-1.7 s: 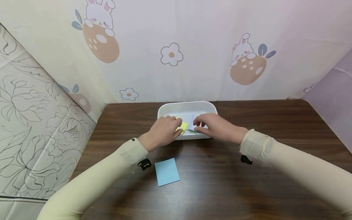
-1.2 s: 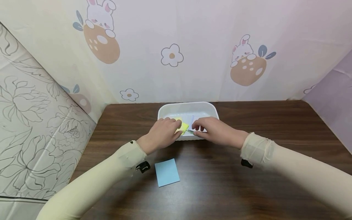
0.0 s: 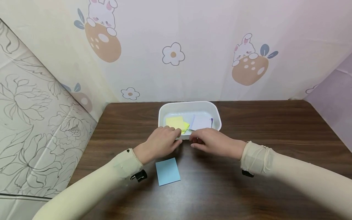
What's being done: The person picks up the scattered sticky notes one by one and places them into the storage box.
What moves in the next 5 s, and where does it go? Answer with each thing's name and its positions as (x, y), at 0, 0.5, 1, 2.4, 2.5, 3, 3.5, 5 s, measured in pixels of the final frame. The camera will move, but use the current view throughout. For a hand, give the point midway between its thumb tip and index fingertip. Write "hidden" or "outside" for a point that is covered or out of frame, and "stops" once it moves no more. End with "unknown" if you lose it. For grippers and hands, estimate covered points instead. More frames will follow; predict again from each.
blue sticky note pad: (168, 172) (168, 172) (168, 172) (166, 172) (166, 172) (167, 168) (168, 167) (167, 157)
left hand: (184, 140) (183, 152) (179, 167) (177, 160) (177, 160) (179, 156) (181, 155) (179, 145)
right hand: (197, 145) (195, 149) (196, 154) (192, 154) (192, 154) (192, 154) (192, 155) (189, 156)

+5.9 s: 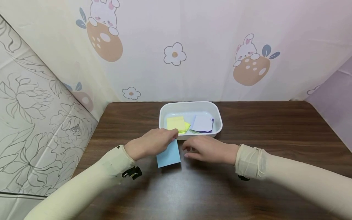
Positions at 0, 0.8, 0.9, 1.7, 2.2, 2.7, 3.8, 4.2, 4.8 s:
blue sticky note pad: (168, 153) (168, 146) (168, 145) (168, 139) (169, 134) (169, 130) (174, 124) (174, 121) (176, 120)
left hand: (180, 141) (178, 134) (178, 133) (178, 126) (178, 122) (178, 117) (182, 111) (182, 109) (184, 107)
right hand: (189, 155) (189, 151) (190, 150) (190, 148) (192, 146) (192, 144) (195, 136) (196, 135) (196, 132)

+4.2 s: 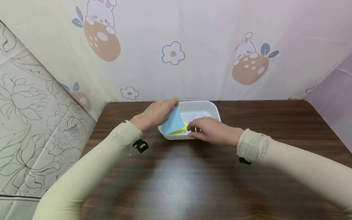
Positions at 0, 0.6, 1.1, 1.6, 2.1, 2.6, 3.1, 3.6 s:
left hand: (181, 108) (183, 107) (187, 107) (186, 109) (186, 110) (185, 111) (185, 113) (186, 115)

